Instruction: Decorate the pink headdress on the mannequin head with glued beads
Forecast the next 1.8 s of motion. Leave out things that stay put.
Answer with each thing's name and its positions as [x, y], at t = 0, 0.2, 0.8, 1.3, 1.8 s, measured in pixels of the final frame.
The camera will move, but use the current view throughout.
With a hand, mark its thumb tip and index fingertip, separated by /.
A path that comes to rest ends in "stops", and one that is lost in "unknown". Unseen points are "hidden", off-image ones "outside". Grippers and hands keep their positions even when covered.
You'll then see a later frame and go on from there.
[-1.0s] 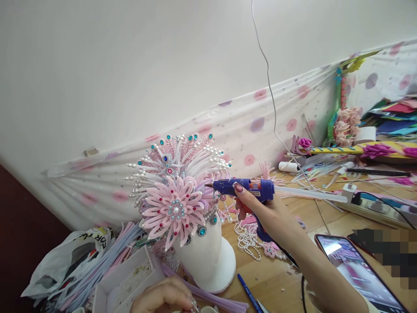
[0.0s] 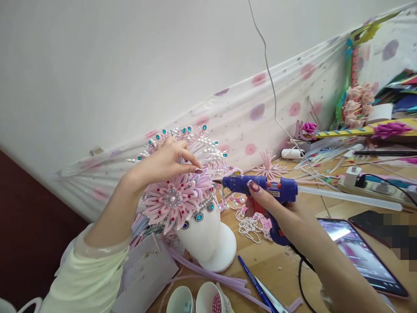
left hand: [198, 168]/[199, 171] [198, 171]/[199, 175] [199, 173]/[200, 178] [205, 162]/[205, 173] [206, 165]/[204, 176]
right hand: [247, 182]/[251, 210] [247, 177]/[250, 203] [246, 175]/[249, 204] [245, 175]/[250, 199] [244, 174]/[250, 198]

